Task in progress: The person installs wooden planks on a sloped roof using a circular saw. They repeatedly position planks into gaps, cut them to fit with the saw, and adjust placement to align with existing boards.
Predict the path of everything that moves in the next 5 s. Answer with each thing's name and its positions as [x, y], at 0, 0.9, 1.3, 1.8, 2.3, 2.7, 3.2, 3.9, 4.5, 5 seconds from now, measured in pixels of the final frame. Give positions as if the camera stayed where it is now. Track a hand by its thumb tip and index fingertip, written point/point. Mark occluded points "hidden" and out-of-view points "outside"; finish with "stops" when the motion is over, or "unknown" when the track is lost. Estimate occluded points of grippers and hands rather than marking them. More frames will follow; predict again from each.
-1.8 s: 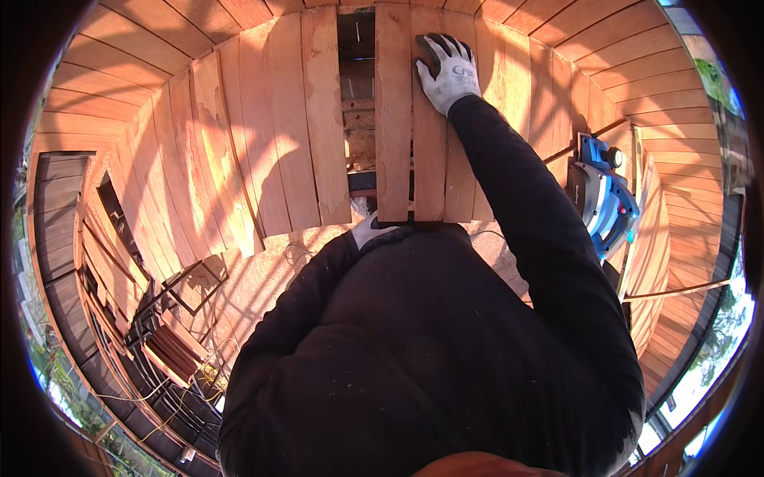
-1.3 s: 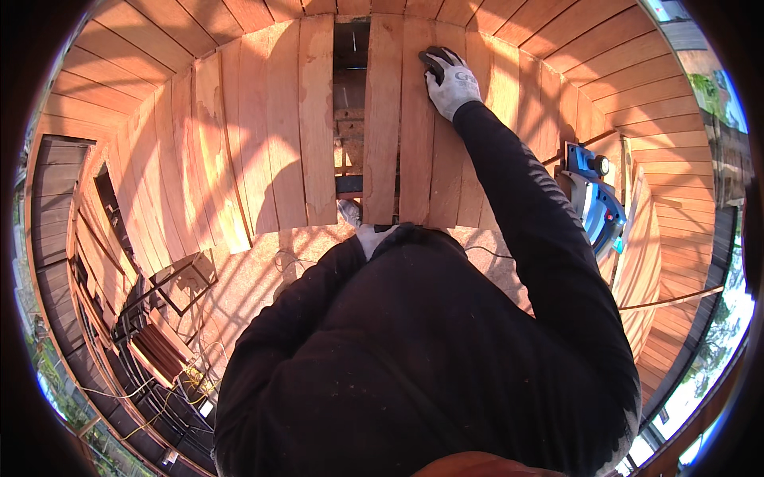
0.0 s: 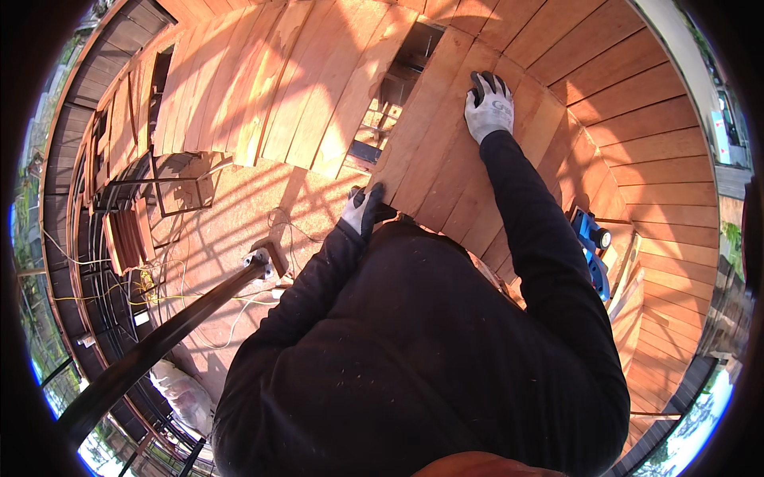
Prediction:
light wooden plank with pale patches: [420, 116] [417, 115] [420, 115] [423, 114] [401, 112] [401, 105] [408, 101] [297, 95] [279, 86] [253, 70]
reddish wooden plank: [212, 80] [212, 80] [212, 80] [212, 80] [212, 80] [212, 80] [212, 80] [202, 90] [152, 83] [121, 131]
left hand: [375, 193]/[382, 188] [379, 192]/[387, 198] [359, 176]/[380, 184] [380, 180]/[388, 186] [347, 182]/[357, 184] [360, 224]/[370, 223] [337, 209]/[330, 222] [205, 146]/[216, 147] [145, 145]/[156, 136] [130, 193]/[142, 180]
right hand: [469, 92]/[477, 74] [445, 103]/[440, 77] [448, 101]/[447, 77] [448, 99]/[446, 74] [456, 92]/[466, 68] [378, 131]/[364, 117] [381, 123]/[375, 113] [245, 111]/[252, 105] [229, 91]/[245, 70] [217, 73]/[229, 60]

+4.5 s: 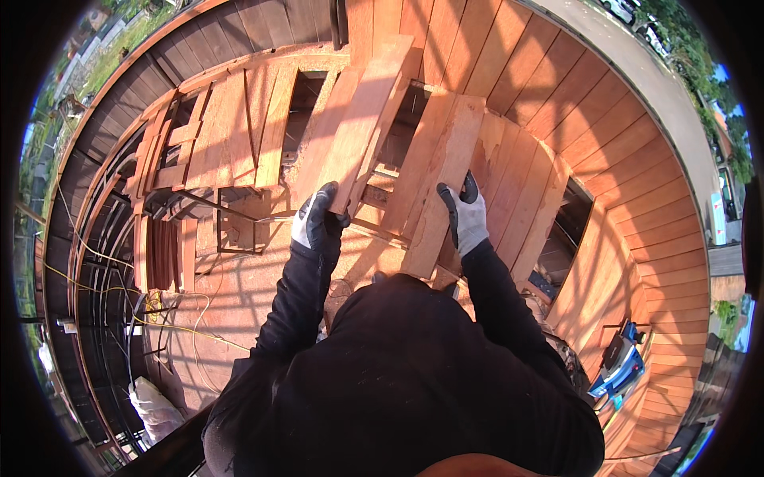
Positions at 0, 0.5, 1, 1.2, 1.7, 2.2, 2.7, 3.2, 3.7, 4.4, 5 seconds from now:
light wooden plank with pale patches: [448, 185] [399, 148] [401, 150] [401, 149] [404, 153] [393, 148] stops
reddish wooden plank: [366, 122] [291, 152] [288, 168] [288, 171] [294, 166] [479, 167] [578, 258] [577, 254] [577, 255] [563, 252] [544, 247]
left hand: [323, 191]/[334, 186] [270, 238]/[280, 225] [271, 247]/[279, 236] [271, 247]/[280, 237] [276, 244]/[288, 235] [430, 261]/[435, 253] [524, 308]/[523, 313] [542, 303]/[537, 309] [535, 304]/[531, 312] [509, 317]/[504, 314] [560, 231]/[542, 203]
right hand: [442, 184]/[453, 166] [394, 142]/[403, 132] [395, 139]/[406, 136] [396, 141]/[414, 137] [376, 232]/[382, 186] [455, 226]/[470, 201] [552, 291]/[557, 276] [554, 280]/[556, 270] [582, 310]/[598, 299] [574, 309]/[590, 298] [575, 308]/[591, 297]

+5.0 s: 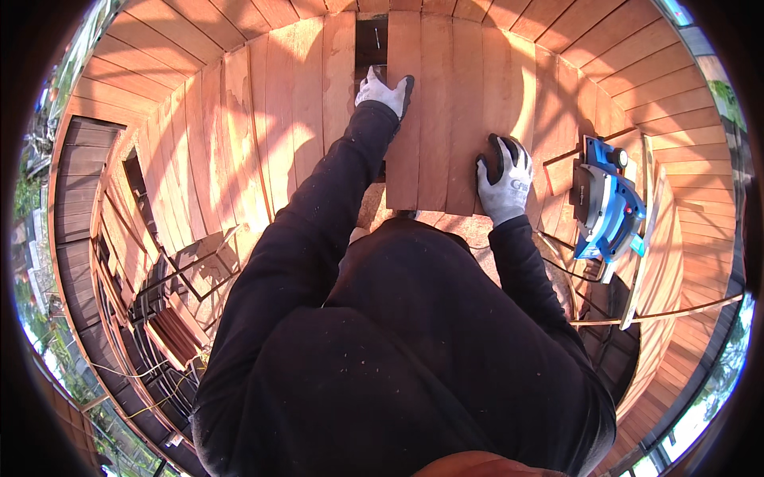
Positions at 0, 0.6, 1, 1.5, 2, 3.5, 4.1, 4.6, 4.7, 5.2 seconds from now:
reddish wooden plank: [403, 110] [403, 114] [403, 113] [401, 115] [402, 114] [397, 130] stops
left hand: [406, 81]/[367, 68] [408, 82]/[382, 59] [409, 77]/[376, 57] [409, 77]/[378, 60] [410, 68]/[377, 56] [473, 149]/[493, 132] [539, 452]/[568, 433] [341, 250]/[360, 244] [350, 248]/[364, 244] [394, 229]/[402, 199]
right hand: [482, 161]/[496, 136] [478, 164]/[492, 138] [479, 165]/[493, 138] [479, 165]/[493, 138] [478, 163]/[493, 138] [476, 159]/[493, 134] [478, 159]/[491, 134] [487, 208]/[482, 199] [448, 227]/[435, 223] [442, 194]/[434, 188]

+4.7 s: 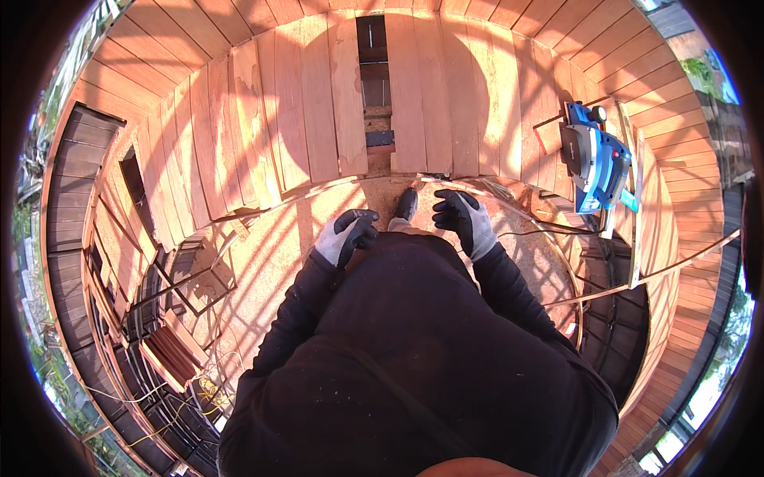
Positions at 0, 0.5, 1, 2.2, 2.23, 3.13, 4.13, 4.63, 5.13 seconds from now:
left hand: [363, 216]/[375, 215] [404, 196]/[409, 168] [366, 208]/[375, 198] [360, 214]/[369, 209] [360, 216]/[368, 210] [362, 214]/[371, 208] [382, 186]/[388, 178] [380, 150]/[385, 138] [377, 104]/[365, 89]
right hand: [455, 191]/[441, 191] [444, 165]/[435, 162] [445, 162]/[435, 160] [428, 168]/[419, 167] [425, 169]/[417, 167] [412, 162]/[406, 158] [442, 163]/[431, 163] [452, 176]/[442, 170] [457, 208]/[465, 179]

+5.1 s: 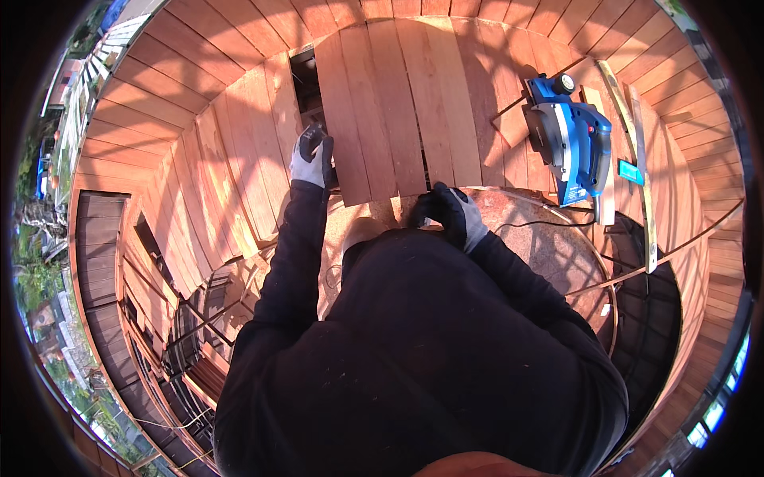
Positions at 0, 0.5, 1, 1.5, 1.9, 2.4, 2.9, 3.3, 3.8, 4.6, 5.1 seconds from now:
left hand: [328, 139]/[316, 126] [346, 106]/[322, 94] [348, 108]/[330, 95] [347, 109]/[330, 96] [346, 105]/[325, 94] [356, 108]/[323, 89] [404, 148]/[370, 113] unknown
right hand: [424, 226]/[428, 195] [424, 204]/[417, 199] [431, 190]/[419, 196] [430, 201]/[422, 201] [439, 222]/[425, 206] [481, 132]/[475, 116] [334, 98]/[327, 73] [436, 32]/[461, 15] [471, 39]/[490, 28] [418, 77]/[424, 47] [464, 93]/[466, 69]

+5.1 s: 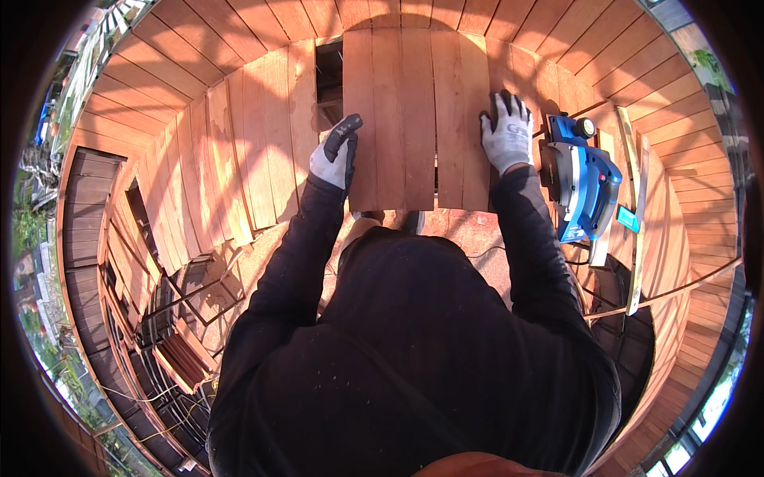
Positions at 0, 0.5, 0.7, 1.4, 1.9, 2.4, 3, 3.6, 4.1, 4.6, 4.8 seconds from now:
tapered brown wooden plank: [419, 117] [419, 117] [419, 117] [419, 117] [419, 117] [420, 115] [420, 113] [354, 136] [361, 187] [339, 153] [317, 124]
left hand: [346, 140]/[351, 125] [370, 230]/[381, 232] [374, 228]/[381, 228] [360, 254]/[367, 250] [358, 269]/[364, 264] [346, 280]/[353, 271] [347, 274]/[355, 264] [312, 194]/[363, 224] [369, 250]/[398, 263] [318, 180]/[335, 166] [272, 150]/[281, 134]
right hand: [482, 117]/[489, 92] [442, 236]/[434, 227] [436, 245]/[427, 224] [423, 219]/[410, 211] [427, 215]/[414, 208] [431, 195]/[423, 193] [429, 181]/[423, 179] [464, 256]/[458, 238] [502, 226]/[490, 207] [604, 155]/[622, 139] [589, 136]/[590, 131]

